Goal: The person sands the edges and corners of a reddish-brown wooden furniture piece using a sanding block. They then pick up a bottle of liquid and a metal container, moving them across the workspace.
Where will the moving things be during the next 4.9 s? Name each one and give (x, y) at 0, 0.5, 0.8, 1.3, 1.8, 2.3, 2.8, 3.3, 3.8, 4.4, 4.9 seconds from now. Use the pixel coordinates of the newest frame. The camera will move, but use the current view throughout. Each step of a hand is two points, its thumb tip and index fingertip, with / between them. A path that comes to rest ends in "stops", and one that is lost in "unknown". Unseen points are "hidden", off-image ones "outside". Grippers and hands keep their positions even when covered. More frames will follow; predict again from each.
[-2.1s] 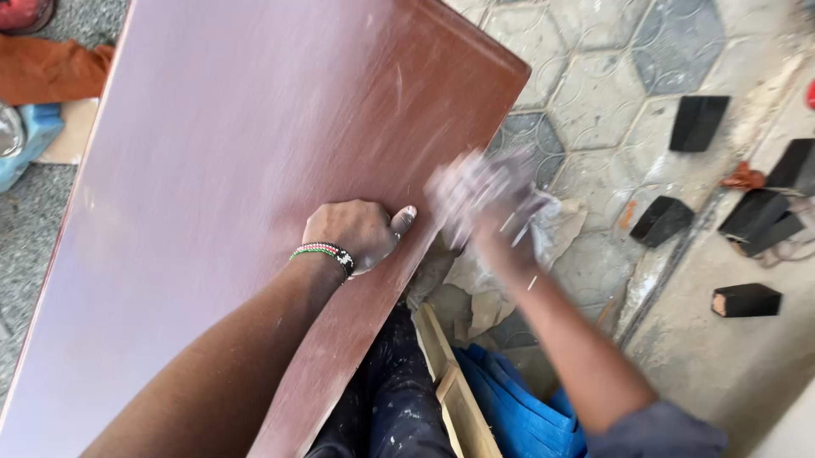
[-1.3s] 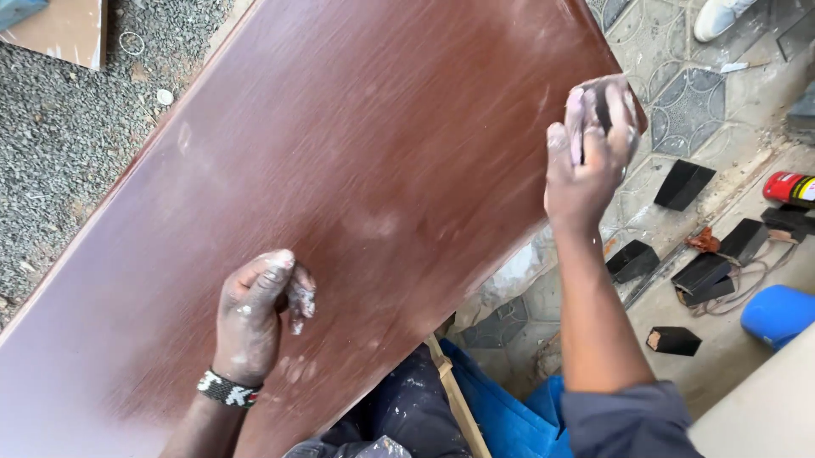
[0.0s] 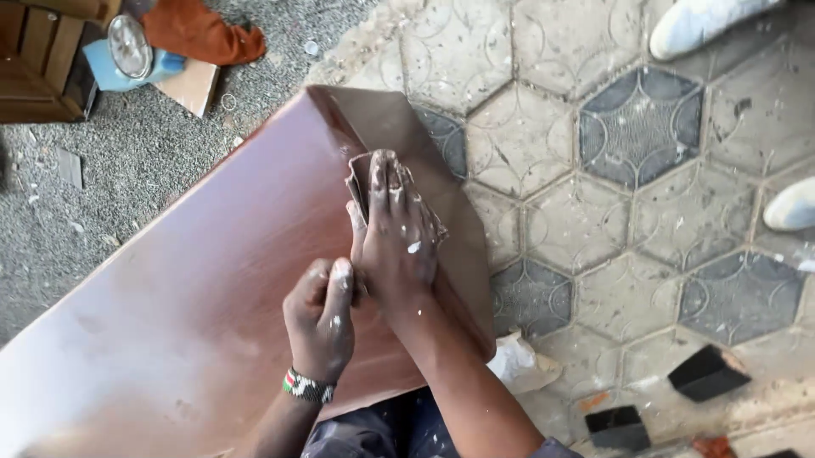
folded piece of sandpaper: (392, 197) (354, 184) (385, 239) (383, 220) (406, 251) (332, 83) (366, 188) (335, 128) (327, 47) (398, 178) (394, 163)
left hand: (341, 255)/(356, 282) (272, 109)/(271, 115) (270, 111)/(268, 118) (256, 104)/(260, 118) (261, 106)/(265, 117) (262, 107)/(265, 116) (276, 118)/(267, 97) stops
right hand: (355, 206)/(383, 163) (327, 200)/(341, 160) (369, 257)/(357, 223) (390, 251)/(368, 206) (411, 278)/(380, 248) (325, 126)/(315, 76) (360, 203)/(359, 172) (383, 195)/(337, 139) (355, 54)/(357, 37) (368, 173)/(388, 149) (363, 167)/(387, 139)

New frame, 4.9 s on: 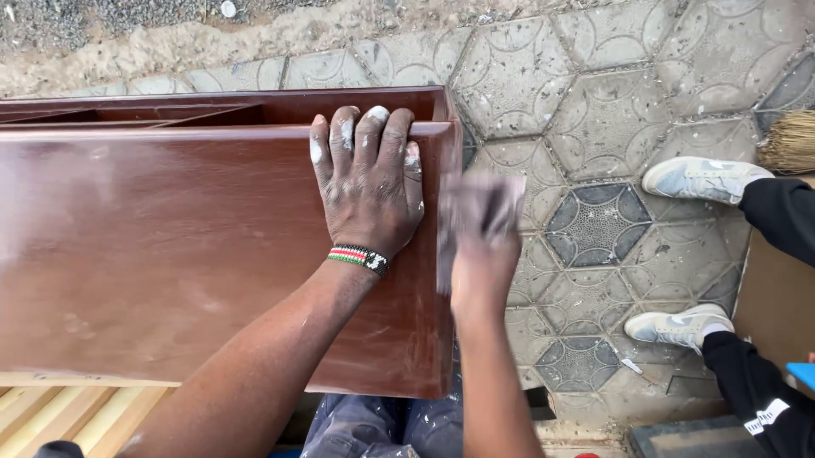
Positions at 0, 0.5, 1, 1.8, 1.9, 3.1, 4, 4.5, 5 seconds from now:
folded piece of sandpaper: (474, 223) (480, 177) (508, 99) (205, 143) (167, 134) (459, 187) (475, 155) (465, 138) (446, 131)
left hand: (414, 144)/(408, 111) (416, 145)/(411, 112) (409, 145)/(396, 108) (200, 316)/(206, 296) (220, 315)/(227, 297) (415, 146)/(401, 115) stops
right hand: (446, 211)/(475, 192) (437, 162)/(479, 140) (499, 138)/(524, 103) (244, 173)/(194, 127) (184, 157)/(138, 110) (445, 169)/(457, 165) (480, 161)/(478, 154) (457, 155)/(457, 139) (429, 163)/(435, 137)

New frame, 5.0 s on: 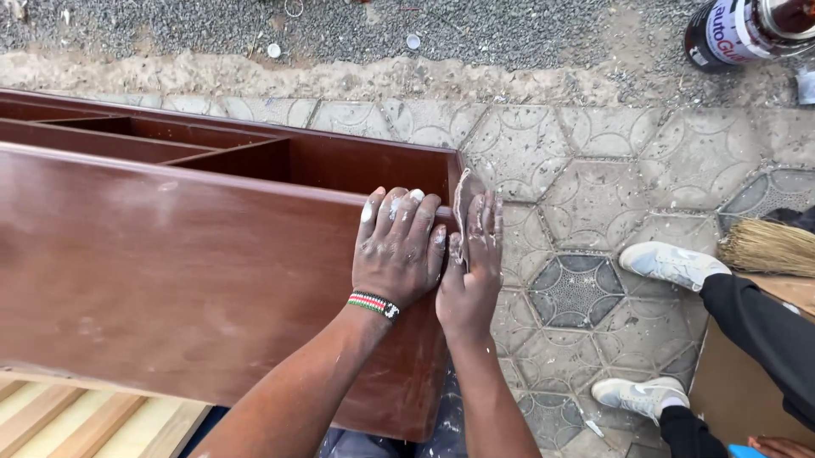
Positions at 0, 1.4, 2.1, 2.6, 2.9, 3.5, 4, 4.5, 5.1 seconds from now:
folded piece of sandpaper: (469, 214) (481, 225) (469, 315) (474, 349) (478, 324) (471, 295) (487, 242) (471, 310) (457, 281)
left hand: (443, 223)/(435, 192) (445, 225)/(439, 197) (456, 267)/(440, 233) (444, 376)/(425, 342) (443, 320)/(435, 287) (436, 250)/(421, 210) (435, 250)/(421, 207) (440, 252)/(420, 206) (429, 245)/(425, 205)
right hand: (452, 238)/(459, 216) (470, 251)/(468, 238) (457, 323)/(467, 290) (470, 363)/(479, 343) (483, 343)/(484, 330) (458, 285)/(479, 269) (465, 244)/(489, 227) (455, 291)/(470, 283) (440, 329)/(450, 295)

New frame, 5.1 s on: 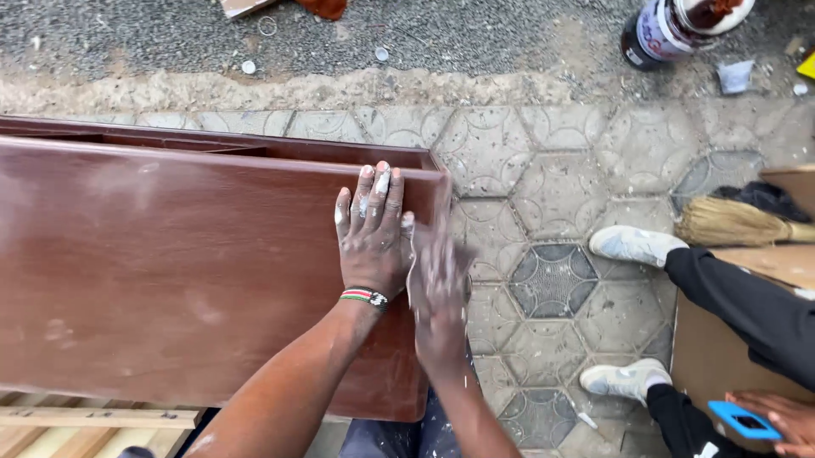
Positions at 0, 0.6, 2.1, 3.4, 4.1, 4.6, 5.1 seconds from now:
folded piece of sandpaper: (436, 261) (432, 303) (429, 177) (508, 193) (448, 216) (446, 241) (450, 211)
left hand: (406, 217)/(399, 175) (404, 254)/(401, 213) stops
right hand: (423, 309)/(430, 275) (422, 324)/(430, 295) (427, 227)/(433, 185) (513, 185)/(516, 173) (447, 204)/(462, 195) (460, 232)/(471, 211) (447, 200)/(456, 186)

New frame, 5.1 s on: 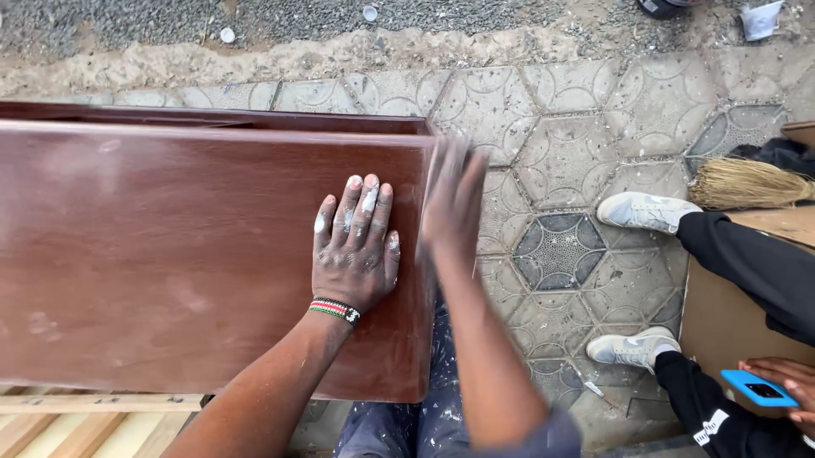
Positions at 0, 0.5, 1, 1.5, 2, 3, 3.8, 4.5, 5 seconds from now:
folded piece of sandpaper: (446, 178) (446, 87) (433, 245) (432, 270) (430, 260) (444, 275) (436, 258) (447, 210) (445, 204)
right hand: (441, 166)/(452, 150) (461, 53)/(464, 56) (435, 277)/(433, 239) (420, 298)/(413, 258) (429, 291)/(431, 239) (425, 260)/(445, 243) (428, 227)/(435, 231) (435, 201)/(451, 201) (435, 191)/(445, 189)

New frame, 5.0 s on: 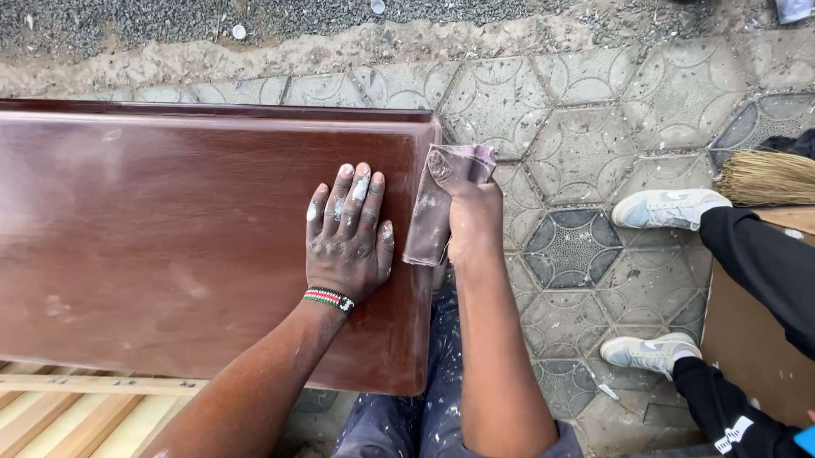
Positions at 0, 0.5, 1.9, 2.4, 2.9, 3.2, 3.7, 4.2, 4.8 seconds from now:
folded piece of sandpaper: (443, 193) (447, 190) (434, 170) (431, 160) (426, 166) (423, 247) (426, 237) (425, 207) (436, 240)
right hand: (433, 180)/(444, 179) (433, 179)/(448, 178) (417, 214)/(418, 179) (414, 189)/(422, 160) (419, 207)/(424, 170) (415, 277)/(422, 239) (419, 264)/(424, 220) (414, 229)/(426, 192) (441, 213)/(466, 208)

